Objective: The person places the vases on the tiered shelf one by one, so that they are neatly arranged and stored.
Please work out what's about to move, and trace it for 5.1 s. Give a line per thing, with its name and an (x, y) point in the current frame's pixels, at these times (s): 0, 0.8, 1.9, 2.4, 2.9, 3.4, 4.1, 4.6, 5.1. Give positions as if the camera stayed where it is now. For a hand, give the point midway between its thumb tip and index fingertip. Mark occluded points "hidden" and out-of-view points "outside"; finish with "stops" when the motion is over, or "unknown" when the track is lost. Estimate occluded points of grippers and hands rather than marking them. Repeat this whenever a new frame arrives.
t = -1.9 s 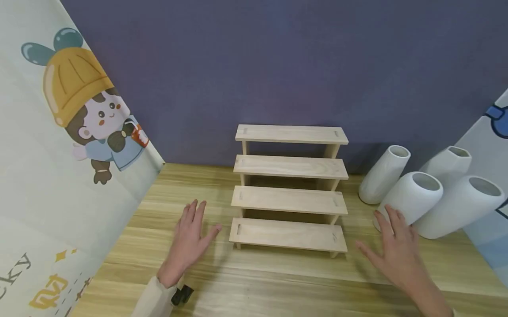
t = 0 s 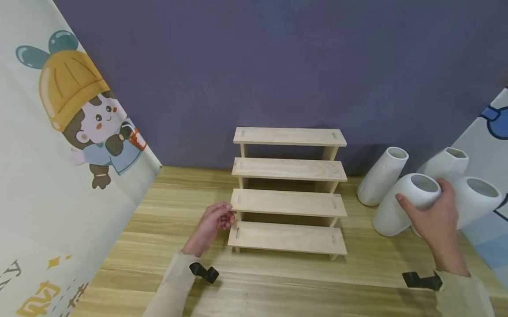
short rounded white vase: (405, 203) (405, 203) (413, 203) (409, 202) (382, 203) (342, 205) (297, 208) (274, 209) (266, 209)
right hand: (426, 188) (422, 189) (430, 187) (427, 187) (395, 187) (351, 189) (300, 193) (275, 194) (265, 193)

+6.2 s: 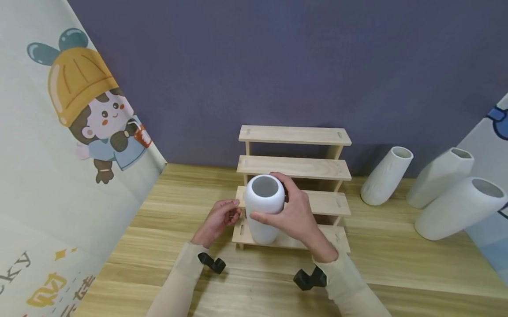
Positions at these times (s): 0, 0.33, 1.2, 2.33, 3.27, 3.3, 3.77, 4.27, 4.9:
right hand: (263, 195) (263, 193) (271, 195) (365, 188) (487, 189) (490, 189) unknown

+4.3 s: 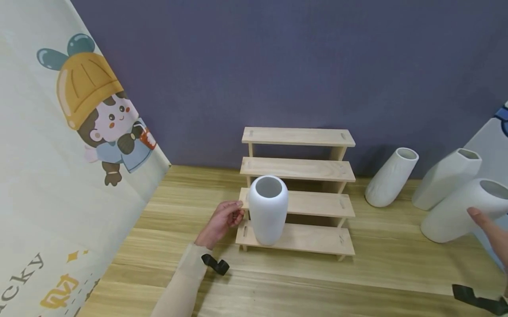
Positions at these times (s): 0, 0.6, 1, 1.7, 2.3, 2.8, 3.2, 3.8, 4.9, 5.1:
tall rounded white vase: (467, 210) (467, 210) (465, 210) (464, 210) (465, 212) (467, 212) (469, 208) (464, 200) (429, 181) (415, 178)
right hand: outside (497, 208) (490, 206) (487, 202) (487, 204) (491, 203) (491, 198) (487, 190) (436, 170) (423, 165)

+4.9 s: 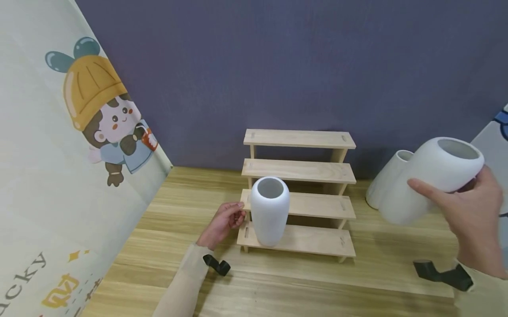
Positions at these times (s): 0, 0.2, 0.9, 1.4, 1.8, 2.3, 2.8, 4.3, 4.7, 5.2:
tall rounded white vase: (430, 180) (416, 177) (367, 189) (340, 188) (323, 187) (309, 179) (307, 170) (299, 170) (298, 169) (294, 180)
left hand: (245, 210) (245, 210) (238, 217) (236, 217) (236, 217) (240, 213) (246, 208) stops
right hand: (437, 171) (423, 167) (374, 178) (345, 176) (327, 176) (312, 167) (307, 160) (300, 158) (301, 158) (312, 155)

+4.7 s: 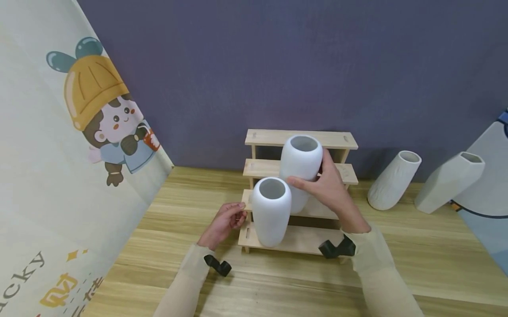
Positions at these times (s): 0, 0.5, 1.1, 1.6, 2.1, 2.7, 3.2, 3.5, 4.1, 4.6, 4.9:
tapered textured white vase: (394, 180) (394, 180) (394, 180) (394, 180) (394, 180) (394, 180) (394, 180) (384, 227) stops
left hand: (246, 211) (246, 211) (242, 215) (242, 215) (242, 216) (242, 216) (235, 223) (235, 224) unknown
right hand: (302, 161) (314, 158) (354, 167) (398, 171) (427, 173) (422, 174) (419, 188) (415, 186) stops

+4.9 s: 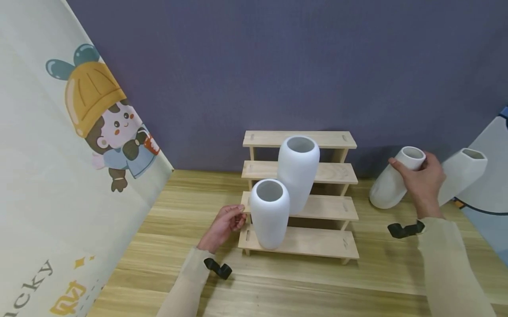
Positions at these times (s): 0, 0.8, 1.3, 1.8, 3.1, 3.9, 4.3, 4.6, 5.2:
tapered textured white vase: (396, 178) (407, 171) (438, 123) (462, 71) (400, 89) (360, 96) (348, 99) (338, 104) (313, 136)
left hand: (245, 213) (245, 213) (252, 205) (259, 198) (256, 203) (258, 199) (258, 199) (256, 202) (245, 215)
right hand: (408, 157) (417, 146) (421, 121) (425, 94) (378, 81) (340, 85) (329, 87) (323, 90) (319, 105)

